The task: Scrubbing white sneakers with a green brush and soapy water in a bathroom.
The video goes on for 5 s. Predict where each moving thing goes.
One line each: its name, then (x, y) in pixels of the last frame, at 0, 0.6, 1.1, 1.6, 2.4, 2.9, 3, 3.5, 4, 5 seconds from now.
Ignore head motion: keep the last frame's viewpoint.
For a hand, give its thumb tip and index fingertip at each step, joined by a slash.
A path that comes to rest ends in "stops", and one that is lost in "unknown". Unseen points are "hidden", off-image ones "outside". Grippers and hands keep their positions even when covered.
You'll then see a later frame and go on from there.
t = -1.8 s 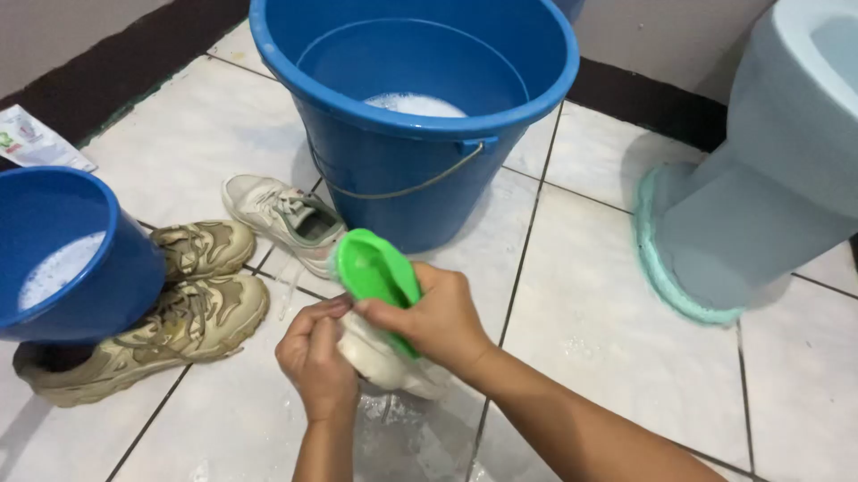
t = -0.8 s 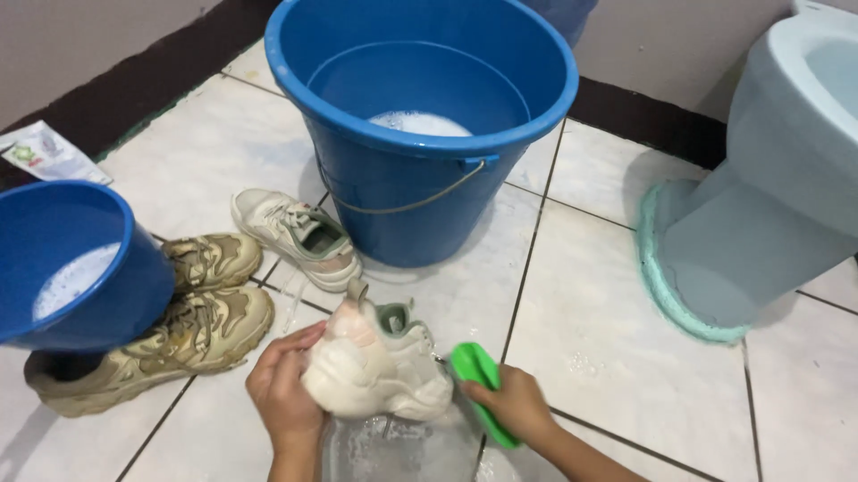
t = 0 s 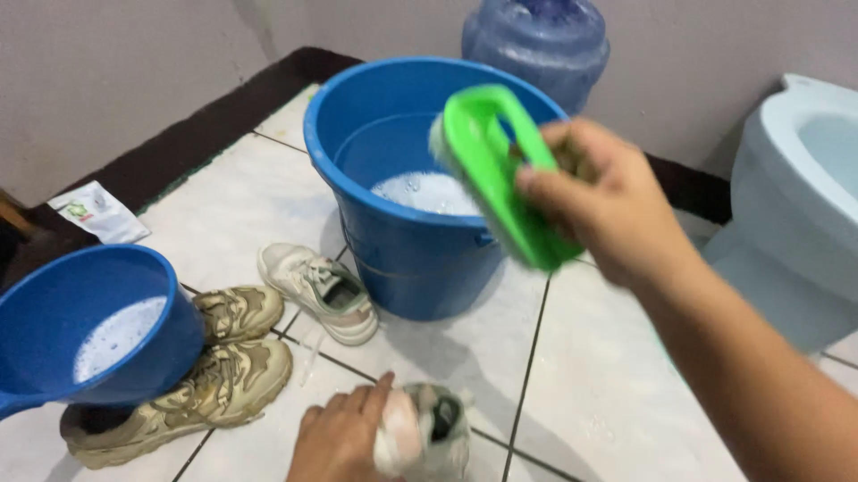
white sneaker: (422, 435) (315, 305) (270, 299) (313, 375) (360, 433) (351, 468) (349, 475) (370, 451) (409, 391) (416, 430)
green scrub brush: (507, 177) (470, 206) (453, 236) (401, 150) (441, 338) (417, 396) (421, 405) (426, 427) (385, 439) outside
left hand: outside/(387, 370) (275, 349)/(272, 260) (231, 349)/(222, 266) (292, 415)/(267, 322) (334, 444)/(322, 426) outside/(290, 425) outside/(296, 440) outside/(328, 433) (416, 473)/(343, 421) outside/(359, 459)
right hand: (525, 179)/(518, 156) (475, 233)/(459, 228) (463, 253)/(464, 248) (442, 156)/(411, 142) (438, 329)/(445, 343) (413, 390)/(412, 396) (418, 401)/(423, 409) (415, 444)/(432, 428) (377, 481)/(403, 441) outside/(375, 471)

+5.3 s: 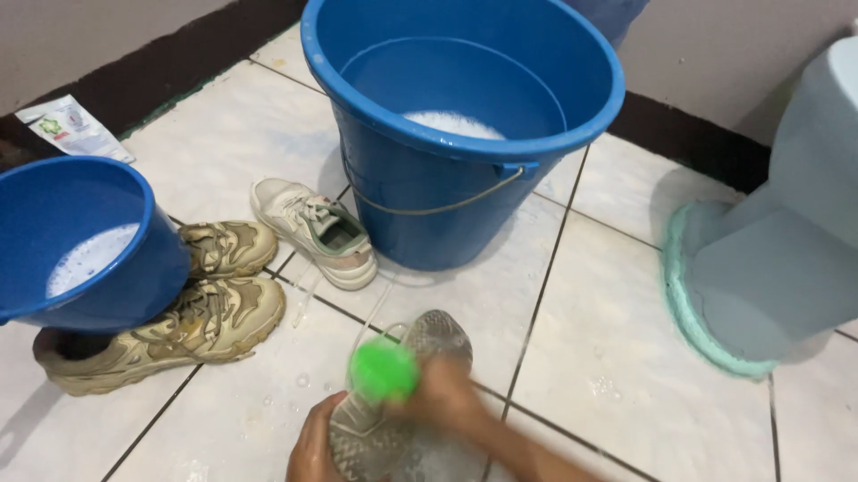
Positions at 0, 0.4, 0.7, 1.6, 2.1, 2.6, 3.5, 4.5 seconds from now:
white sneaker: (395, 408) (391, 408) (398, 400) (341, 338) hidden hidden (296, 306) (367, 348)
green scrub brush: (383, 371) (441, 338) (464, 337) (468, 306) (463, 74) (481, 160) (448, 6) (429, 375)
left hand: (383, 461)/(342, 395) (363, 443)/(341, 403) (358, 443)/(344, 405) (265, 400)/(278, 372) unknown
right hand: (391, 410)/(416, 391) (426, 351)/(453, 350) (447, 333)/(469, 342) (499, 288)/(448, 283) (447, 85)/(463, 61) (463, 180)/(466, 148) (447, 55)/outside (388, 416)/(414, 374)

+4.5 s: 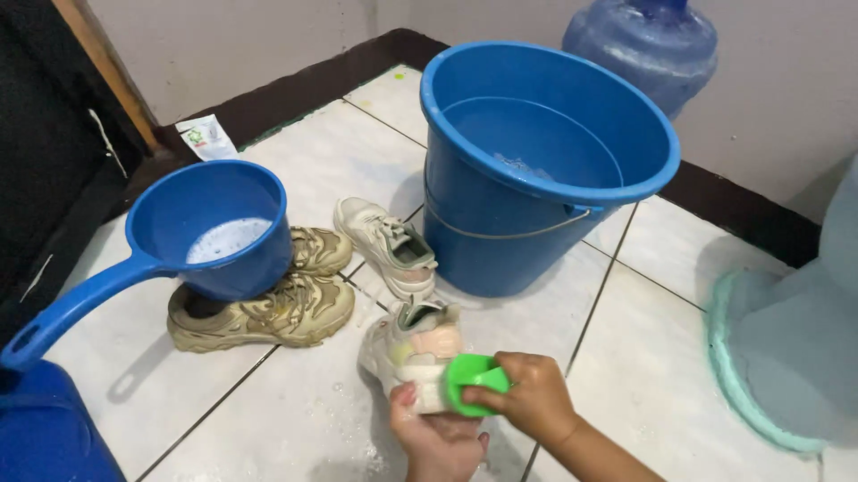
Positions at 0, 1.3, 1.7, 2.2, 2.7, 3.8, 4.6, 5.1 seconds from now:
white sneaker: (418, 355) (433, 347) (431, 369) (425, 362) (412, 346) (357, 349) (344, 351) (327, 358)
green scrub brush: (476, 384) (492, 321) (486, 320) (486, 310) (479, 376) (463, 352) (462, 370) (451, 369)
left hand: (408, 383)/(444, 371) (394, 376)/(438, 421) (417, 373)/(396, 365) (389, 349)/(420, 334) (391, 333)/(425, 326) (409, 356)/(422, 341) (403, 362)/(411, 352) (410, 370)/(415, 364)
right hand: (437, 414)/(462, 381) (464, 395)/(477, 325) (475, 392)/(462, 330) (486, 346)/(495, 316) (445, 408)/(467, 383) (457, 394)/(482, 387) (439, 407)/(469, 384) (430, 411)/(459, 380)

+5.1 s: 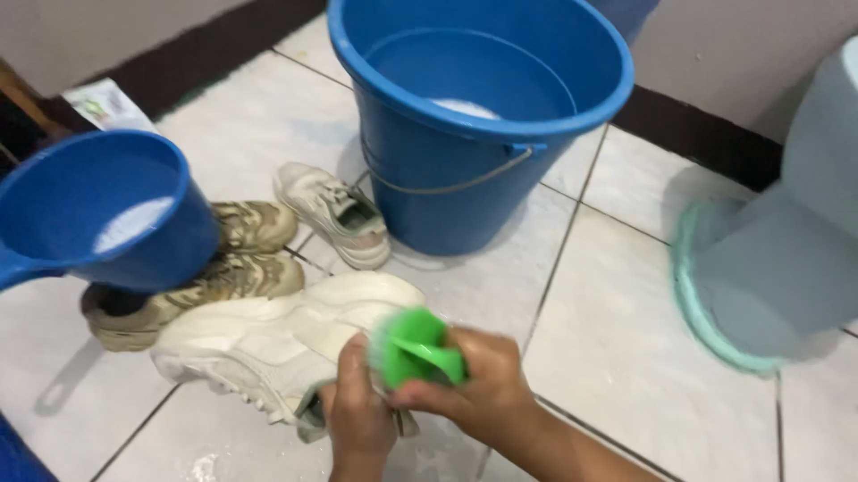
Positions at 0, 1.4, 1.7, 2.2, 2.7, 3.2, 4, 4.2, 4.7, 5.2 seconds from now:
white sneaker: (288, 348) (349, 345) (361, 351) (350, 355) (353, 360) (362, 375) (379, 420) (373, 406) (371, 399) (387, 398)
green scrub brush: (416, 351) (411, 393) (415, 405) (464, 344) (424, 315) (451, 328) (418, 384) (425, 383) (419, 400) (443, 322)
left hand: (378, 353)/(386, 346) (346, 362)/(379, 336) (338, 355)/(386, 345) (318, 357)/(361, 331) (359, 358)/(399, 334) (397, 368)/(386, 362) (413, 424)/(413, 403) (412, 425)/(408, 406) (413, 438)/(403, 427) (405, 422)/(393, 387)
right hand: (394, 397)/(425, 361) (389, 456)/(416, 409) (381, 462)/(404, 413) (435, 359)/(452, 340) (409, 358)/(427, 335) (439, 337)/(449, 330) (396, 451)/(432, 393) (402, 449)/(435, 398) (413, 447)/(438, 394) (427, 336)/(434, 325)

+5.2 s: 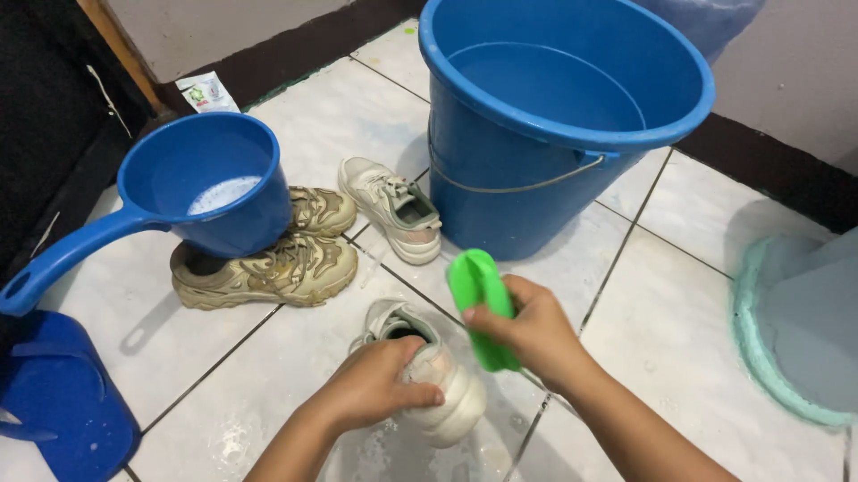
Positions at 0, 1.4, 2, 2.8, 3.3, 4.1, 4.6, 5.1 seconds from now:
white sneaker: (422, 375) (385, 357) (397, 355) (412, 390) (397, 356) (409, 377) (394, 358) (402, 377)
green scrub brush: (483, 308) (421, 380) (426, 391) (498, 365) (430, 384) (462, 365) (410, 389) (471, 324)
left hand: (438, 398)/(427, 365) (439, 409)/(427, 377) (440, 418)/(432, 387) (449, 408)/(438, 374) (442, 397)/(433, 373) (440, 402)/(435, 380) (420, 401)/(422, 377) (415, 411)/(416, 399)
right hand: (466, 320)/(472, 311) (418, 407)/(455, 380) (430, 433)/(453, 397) (473, 379)/(503, 377) (434, 391)/(473, 382) (461, 379)/(491, 371) (419, 401)/(457, 386) (457, 322)/(476, 341)

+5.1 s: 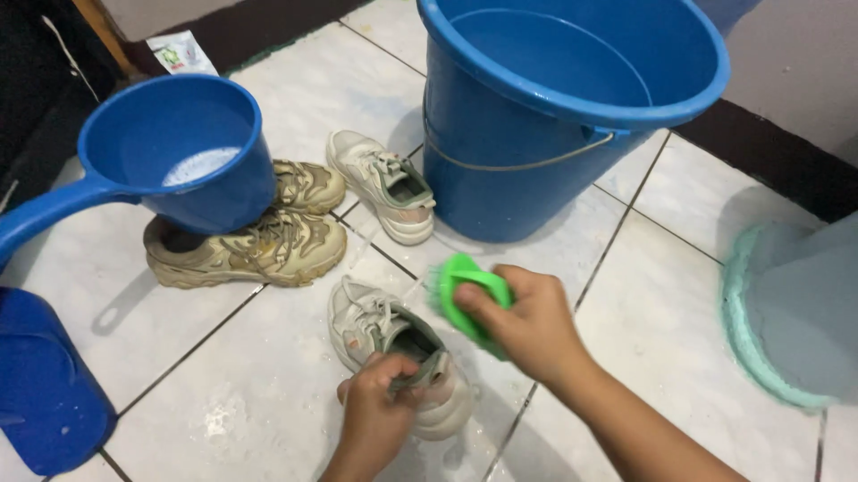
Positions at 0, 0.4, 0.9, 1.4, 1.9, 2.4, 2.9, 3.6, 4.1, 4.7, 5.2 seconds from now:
white sneaker: (399, 356) (376, 344) (383, 345) (413, 361) (419, 360) (421, 355) (440, 353) (402, 319) (380, 323) (422, 304) (363, 305)
green scrub brush: (472, 303) (440, 367) (453, 363) (467, 347) (501, 324) (534, 313) (477, 445) (473, 322) (471, 327) (490, 291) (475, 206)
left hand: (412, 390)/(414, 378) (419, 386)/(418, 374) (422, 378)/(422, 366) (426, 384)/(420, 373) (410, 367)/(409, 356) (383, 365)/(376, 352) (406, 390)/(391, 374) (337, 338)/(369, 320) (350, 345)/(372, 317) (335, 323)/(324, 325) (298, 203)/(293, 193)
right hand: (458, 301)/(477, 320) (429, 397)/(462, 380) (445, 384)/(473, 364) (454, 360)/(479, 349) (484, 326)/(505, 334) (520, 307)/(527, 316) (495, 330)/(444, 357) (433, 434)/(455, 320) (424, 440)/(440, 318) (482, 394)/(466, 293) (443, 317)/(442, 211)

